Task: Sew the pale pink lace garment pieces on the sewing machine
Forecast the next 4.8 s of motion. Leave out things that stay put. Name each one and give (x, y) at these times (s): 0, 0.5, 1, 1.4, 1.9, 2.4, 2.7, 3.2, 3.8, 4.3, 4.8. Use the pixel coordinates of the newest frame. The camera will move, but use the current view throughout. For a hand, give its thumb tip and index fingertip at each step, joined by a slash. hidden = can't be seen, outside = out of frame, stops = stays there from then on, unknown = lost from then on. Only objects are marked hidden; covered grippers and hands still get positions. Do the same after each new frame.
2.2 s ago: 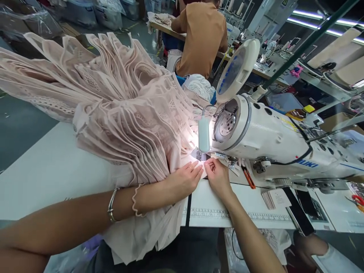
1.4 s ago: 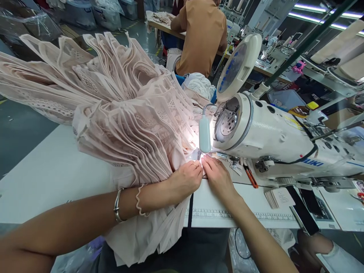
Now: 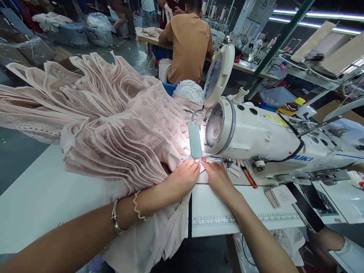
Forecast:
pale pink lace garment piece: (177, 159) (177, 155) (180, 150) (180, 152) (180, 151) (180, 151) (180, 151) (182, 149) (182, 146) (182, 143) (183, 141)
small pale pink fabric tab: (202, 171) (202, 170) (198, 166) (199, 168) (199, 166) (198, 166) (198, 165) (199, 165) (201, 161) (204, 169) (202, 170)
left hand: (194, 171)/(200, 169) (192, 169)/(196, 169) (190, 165)/(189, 169) (191, 168)/(190, 174) (191, 169)/(189, 173) (182, 167)/(190, 172) (186, 168)/(192, 170) (189, 163)/(190, 166) (187, 164)/(186, 169) (187, 157)/(192, 160) (189, 158)/(192, 163)
right hand: (210, 169)/(197, 161) (209, 169)/(198, 164) (211, 171)/(197, 166) (211, 171)/(200, 172) (208, 174)/(197, 175) (208, 173)/(195, 172) (208, 172)/(195, 170) (209, 172)/(196, 163) (210, 170)/(199, 159) (210, 168)/(201, 167) (211, 170)/(198, 162)

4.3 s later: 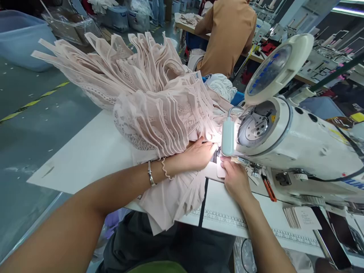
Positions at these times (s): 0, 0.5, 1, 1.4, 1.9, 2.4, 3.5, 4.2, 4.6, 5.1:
stack of pale pink lace garment pieces: (156, 121) (156, 121) (156, 121) (156, 121) (156, 121) (156, 121) (156, 121) (156, 127) (129, 127) (153, 126)
pale pink lace garment piece: hidden hidden hidden hidden hidden hidden (201, 186) (198, 188) (195, 165) (190, 156)
small pale pink fabric tab: (222, 168) (220, 168) (218, 168) (218, 166) (217, 166) (218, 158) hidden hidden hidden hidden
left hand: (208, 152)/(212, 156) (210, 153)/(211, 159) (212, 153)/(210, 158) (212, 153)/(211, 157) (211, 154)/(210, 158) (204, 148)/(205, 152) (198, 167)/(197, 170) (171, 199)/(171, 215) (182, 199)/(180, 196) (191, 176)/(204, 175)
right hand: (228, 168)/(219, 165) (229, 171)/(217, 159) (228, 170)/(217, 158) (227, 170)/(217, 158) (227, 169)/(218, 158) (230, 168)/(220, 159) (226, 169)/(220, 166) (194, 204)/(197, 201) (218, 177)/(216, 177) (302, 215)/(302, 219)

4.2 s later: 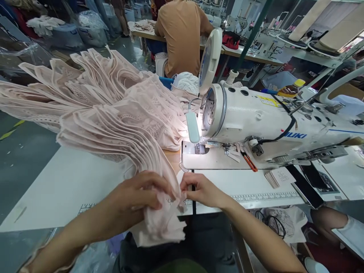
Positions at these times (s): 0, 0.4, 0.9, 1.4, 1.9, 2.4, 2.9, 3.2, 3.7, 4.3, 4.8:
stack of pale pink lace garment pieces: (119, 136) (94, 144) (118, 134) stops
pale pink lace garment piece: (181, 180) (178, 161) (172, 155) (177, 147) (178, 150) (180, 154) (182, 154) (183, 156) (182, 153) (180, 155) (180, 155)
small pale pink fabric tab: hidden hidden (279, 175) (284, 175) (214, 158) (207, 161) (203, 159) (205, 160) (203, 159) (202, 160) (205, 162)
left hand: (153, 197)/(156, 210) (170, 196)/(169, 193) (177, 173)/(190, 169) (187, 157)/(195, 155) (191, 161)/(195, 157) (193, 164)/(197, 163) (191, 166)/(199, 161) (190, 169)/(204, 165) (193, 168)/(200, 160) (193, 162)/(196, 164) (197, 164)/(201, 157)
right hand: (178, 195)/(183, 192) (199, 165)/(200, 166) (278, 174)/(280, 178) (287, 171)/(284, 175) (215, 154)/(215, 153) (210, 156)/(209, 159) (204, 153)/(206, 158) (204, 153)/(205, 158) (204, 152)/(205, 158) (206, 158)/(196, 154) (211, 157)/(198, 150)

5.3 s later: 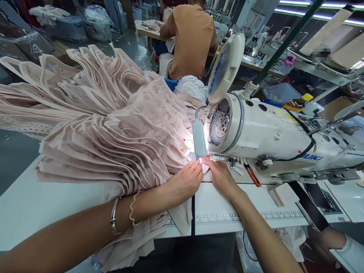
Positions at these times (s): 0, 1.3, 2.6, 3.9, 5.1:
pale pink lace garment piece: (179, 161) (178, 156) (182, 148) (182, 152) (183, 146)
small pale pink fabric tab: (206, 172) (204, 169) (206, 166) (204, 166) (204, 162)
left hand: (196, 175)/(203, 168) (196, 170)/(200, 167) (193, 162)/(195, 163) (192, 168)/(193, 170) (192, 164)/(192, 163)
right hand: (214, 169)/(200, 160) (211, 167)/(200, 162) (216, 166)/(203, 163) (210, 171)/(200, 174) (212, 170)/(199, 162)

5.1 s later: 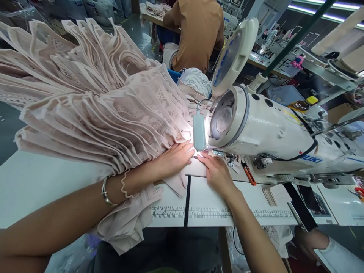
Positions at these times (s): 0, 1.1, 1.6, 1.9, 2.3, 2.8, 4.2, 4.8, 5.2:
stack of pale pink lace garment pieces: (102, 127) (102, 127) (102, 127) (102, 127) (102, 127) (102, 127) (112, 129) (97, 126) (110, 125)
pale pink lace garment piece: (182, 140) (185, 134) (185, 134) (185, 132) (185, 132) (184, 132) (179, 130) hidden hidden
pale pink lace garment piece: hidden hidden hidden hidden hidden hidden (178, 174) (175, 168) (175, 155)
small pale pink fabric tab: hidden hidden hidden hidden hidden hidden (283, 198) (275, 192) (257, 192)
left hand: (190, 159)/(190, 158) (190, 148)/(195, 151) (191, 150)/(195, 154) (192, 149)/(193, 153) (192, 148)/(193, 153) (191, 149)/(195, 152) (170, 183)/(169, 193) (150, 191)/(154, 202) (175, 181)/(197, 172)
right hand: (209, 166)/(196, 157) (210, 163)/(200, 157) (211, 165)/(198, 154) (211, 164)/(199, 154) (210, 164)/(199, 153) (210, 163)/(199, 152) (193, 182)/(189, 170) (271, 187)/(271, 189) (242, 180)/(238, 179)

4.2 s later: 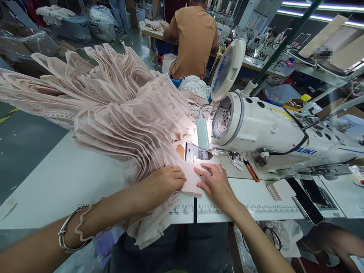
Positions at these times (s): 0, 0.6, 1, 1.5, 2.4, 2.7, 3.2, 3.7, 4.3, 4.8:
stack of pale pink lace garment pieces: (128, 135) (115, 133) (125, 131) stops
pale pink lace garment piece: (185, 173) (182, 168) (181, 156) (181, 155) (181, 157) (182, 157) (178, 159) (177, 158) (176, 155) (176, 154)
small pale pink fabric tab: (284, 189) (278, 186) (259, 185) (216, 166) (207, 164) stops
left hand: (178, 182)/(178, 190) (161, 189)/(165, 200) (182, 181)/(202, 171) (195, 168)/(203, 165) (195, 172)/(204, 164) (197, 172)/(204, 165) (199, 169)/(203, 167) (198, 168)/(204, 162) (196, 169)/(204, 162) (197, 165)/(204, 161)
right hand: (199, 181)/(194, 169) (274, 182)/(275, 184) (245, 177)/(242, 176) (215, 166)/(214, 171) (208, 159)/(208, 164) (208, 161)/(205, 163) (213, 164)/(201, 158) (217, 165)/(201, 155) (218, 166)/(202, 154) (215, 164)/(202, 155)

